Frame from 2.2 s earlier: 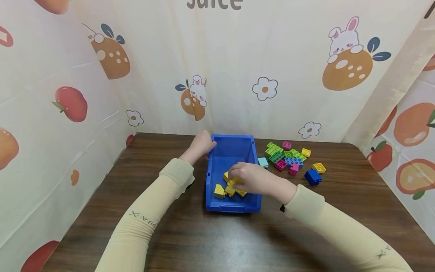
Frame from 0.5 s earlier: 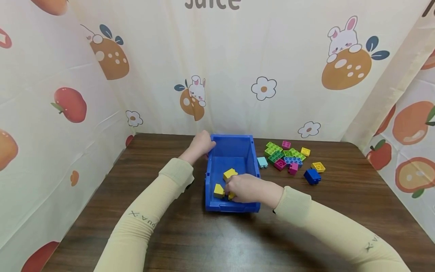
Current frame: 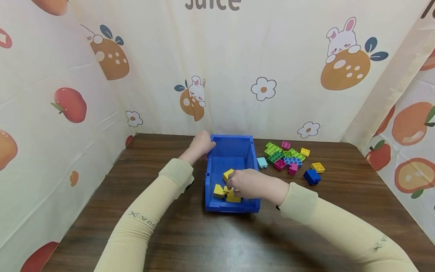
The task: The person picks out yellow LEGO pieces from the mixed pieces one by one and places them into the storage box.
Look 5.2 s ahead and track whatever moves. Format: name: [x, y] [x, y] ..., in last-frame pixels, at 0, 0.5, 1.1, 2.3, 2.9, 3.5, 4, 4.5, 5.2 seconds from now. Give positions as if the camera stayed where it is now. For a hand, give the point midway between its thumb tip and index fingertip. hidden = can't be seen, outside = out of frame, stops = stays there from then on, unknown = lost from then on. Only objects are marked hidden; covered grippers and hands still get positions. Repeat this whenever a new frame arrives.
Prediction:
right hand: [230, 196] [235, 190] [247, 174] [276, 150] [288, 143] [299, 139] [303, 140] [305, 144] [307, 149]

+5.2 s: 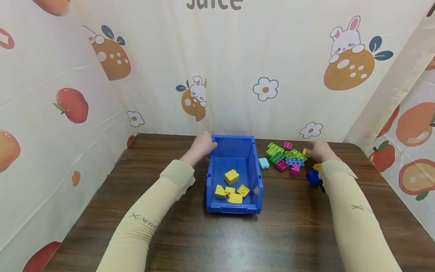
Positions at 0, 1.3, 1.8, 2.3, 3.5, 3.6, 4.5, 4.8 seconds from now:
yellow LEGO brick: [307, 153] [307, 155] [307, 155] [308, 151] [296, 134] [294, 133] [288, 132] [283, 134]
right hand: [309, 149] [308, 155] [308, 156] [307, 154] [294, 136] [292, 135] [284, 133] [279, 135]

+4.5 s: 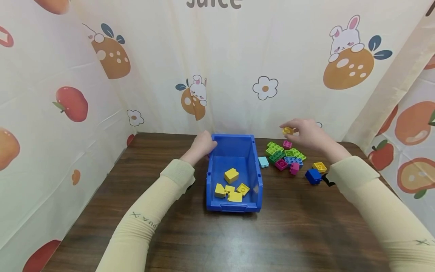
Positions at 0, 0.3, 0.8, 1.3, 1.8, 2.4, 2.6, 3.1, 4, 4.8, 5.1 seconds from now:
yellow LEGO brick: [287, 131] [282, 133] [275, 139] [262, 152] [250, 163] [240, 171] [237, 172] [234, 173] [231, 175] [236, 178] [239, 180]
right hand: [284, 132] [279, 134] [272, 140] [259, 153] [246, 165] [235, 175] [231, 177] stops

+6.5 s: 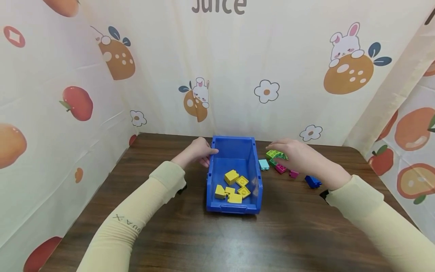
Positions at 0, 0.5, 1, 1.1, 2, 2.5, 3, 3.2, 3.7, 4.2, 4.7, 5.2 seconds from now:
right hand: [271, 158] [288, 158] [300, 157] [303, 157] [316, 161] [317, 165] [317, 168] [317, 171] [316, 172] [317, 173] [316, 171] [317, 165]

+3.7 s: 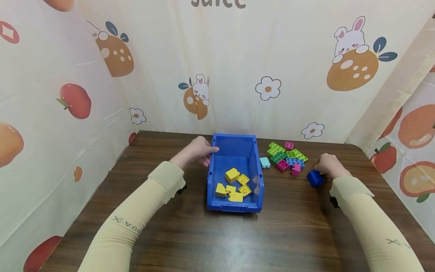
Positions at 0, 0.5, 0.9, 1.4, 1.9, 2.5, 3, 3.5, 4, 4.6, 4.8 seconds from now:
golden yellow LEGO brick: [322, 172] [322, 172] [321, 169] [322, 164] [320, 156] [309, 144] [296, 142] [281, 146] [263, 155] [248, 167] [244, 172]
right hand: [318, 171] [319, 171] [318, 169] [319, 163] [316, 155] [304, 149] [289, 146] [275, 149] [256, 158] [241, 172] [237, 176]

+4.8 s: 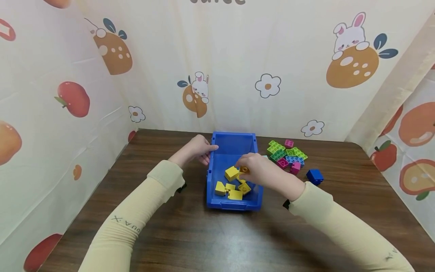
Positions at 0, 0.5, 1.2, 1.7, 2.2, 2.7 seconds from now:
golden yellow LEGO brick: [243, 170] [235, 177] [229, 183] [228, 183] [226, 185] hidden
right hand: [237, 174] [230, 182] [225, 185] stops

